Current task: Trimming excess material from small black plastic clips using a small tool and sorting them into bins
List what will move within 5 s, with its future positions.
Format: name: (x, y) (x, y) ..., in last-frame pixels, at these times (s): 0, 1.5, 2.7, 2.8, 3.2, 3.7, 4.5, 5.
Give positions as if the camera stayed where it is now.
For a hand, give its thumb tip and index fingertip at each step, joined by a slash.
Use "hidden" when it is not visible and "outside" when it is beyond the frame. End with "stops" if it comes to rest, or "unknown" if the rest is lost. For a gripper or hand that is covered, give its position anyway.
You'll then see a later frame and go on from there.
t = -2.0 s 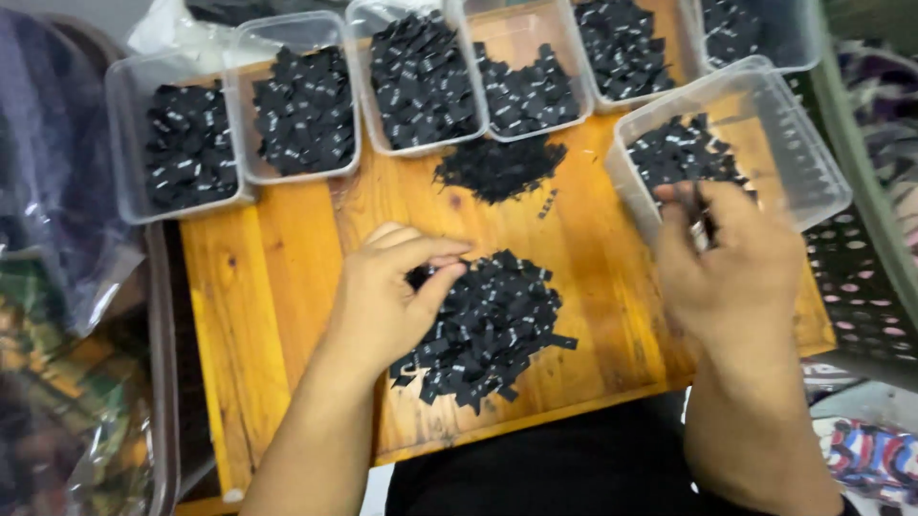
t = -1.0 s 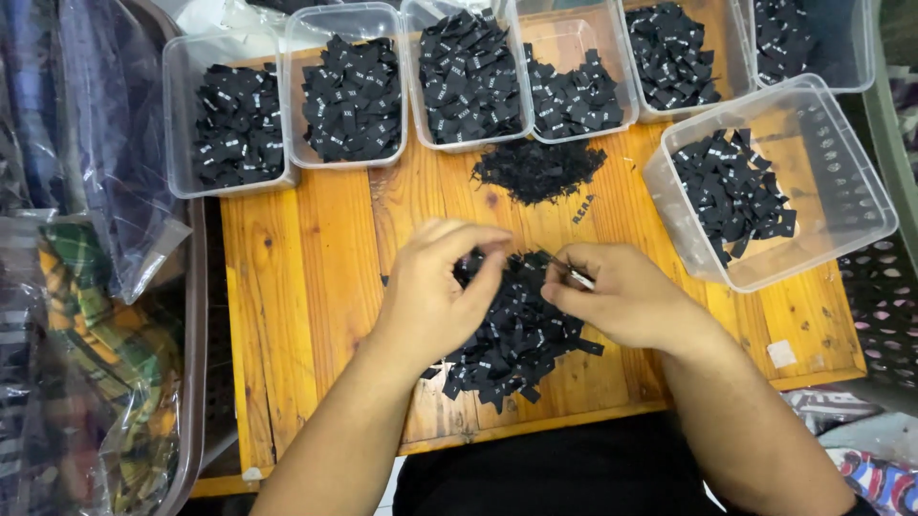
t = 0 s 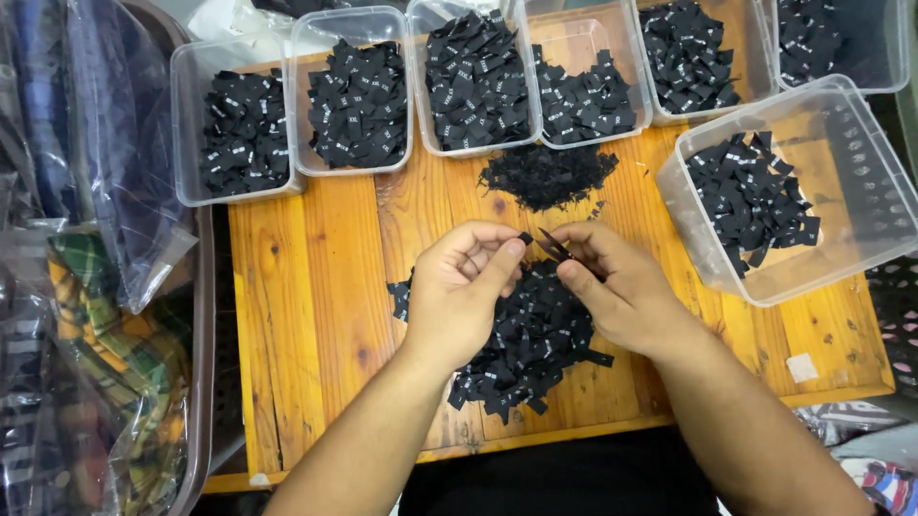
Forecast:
small black thread snips: (564, 252) (556, 254) (563, 243) (569, 232) (593, 232) (603, 243) (840, 215) (600, 262)
small black size label: (525, 238) (530, 240) (532, 228) (529, 225) (536, 239) (554, 259) hidden hidden
left hand: (512, 246)/(517, 234) (523, 241)/(530, 237) (523, 226)/(530, 218) (522, 225)/(528, 214) (499, 228)/(541, 224) (531, 253)/(566, 240) (534, 286)/(546, 268) (530, 280)/(539, 263)
right hand: (565, 259)/(552, 237) (551, 253)/(530, 238) (550, 233)/(529, 221) (565, 224)/(541, 211) (570, 234)/(559, 220) (572, 245)/(568, 241) (804, 195)/(863, 133) (568, 266)/(563, 246)

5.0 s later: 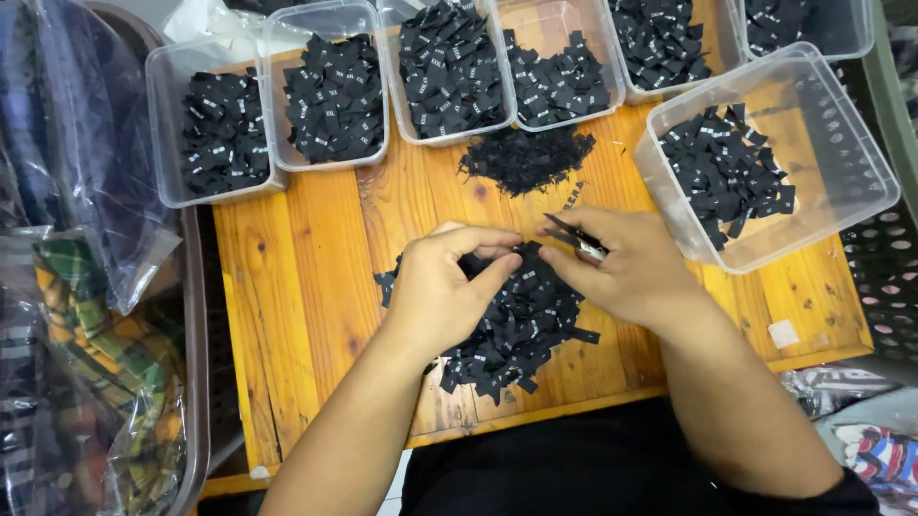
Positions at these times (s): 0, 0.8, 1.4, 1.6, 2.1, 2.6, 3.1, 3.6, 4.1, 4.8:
small black thread snips: (578, 241) (558, 248) (770, 152) (784, 149) (551, 249) (560, 202) (527, 215) (533, 228) (530, 238) (529, 247)
small black size label: hidden hidden hidden hidden (514, 254) (515, 222) (478, 222) (483, 224) (492, 234) (491, 240)
left hand: (511, 262)/(518, 245) (518, 272)/(527, 245) (512, 266)/(515, 226) (513, 262)/(514, 225) (506, 268)/(498, 195) (517, 238)/(512, 220) (484, 229)/(479, 208) (482, 230)/(477, 212) (488, 234)/(489, 223) (489, 240)/(491, 237)
right hand: (547, 246)/(542, 226) (539, 252)/(534, 249) (755, 153)/(773, 171) (740, 143)/(769, 168) (527, 241)/(522, 238) (525, 228)/(529, 230) (539, 217)/(514, 214) (522, 234)/(516, 220) (519, 242)/(514, 229) (519, 249)/(514, 238)

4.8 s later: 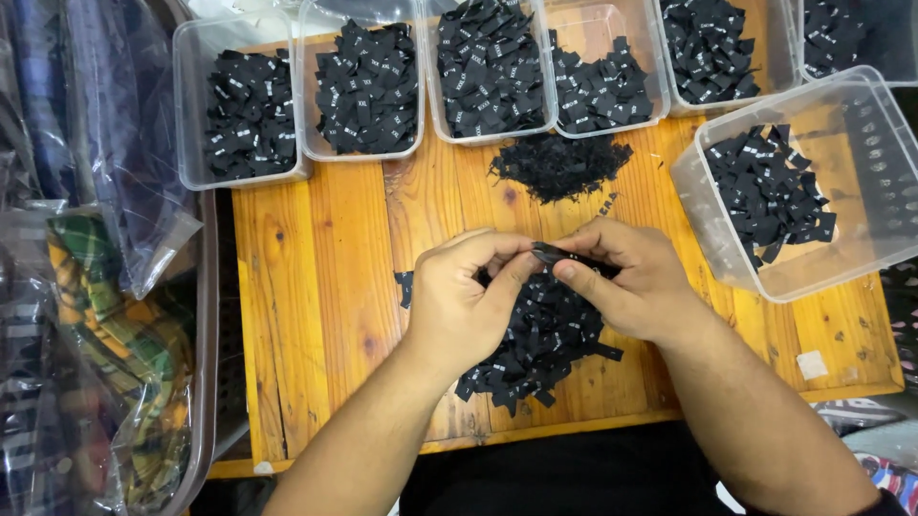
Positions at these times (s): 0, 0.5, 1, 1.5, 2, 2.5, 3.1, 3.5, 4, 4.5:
small black thread snips: (571, 259) (572, 257) (584, 244) (597, 231) (670, 228) (814, 198) (611, 247) (615, 237) stops
small black size label: (538, 251) (540, 251) (532, 242) (543, 244) (610, 212) hidden hidden hidden hidden hidden
left hand: (535, 251)/(539, 247) (535, 249)/(539, 248) (519, 239)/(536, 227) (523, 247)/(542, 225) (538, 256)/(539, 226) (542, 275)/(548, 267) (546, 273)/(548, 256) (535, 286)/(536, 271) (532, 307)/(535, 272) (548, 270)/(549, 251)
right hand: (560, 261)/(554, 248) (558, 257)/(553, 245) (592, 199)/(582, 184) (554, 238)/(554, 223) (620, 209)/(634, 207) (815, 149)/(832, 114) (568, 261)/(561, 246) (576, 252)/(573, 245) (573, 255)/(572, 245) (564, 258)/(565, 243)

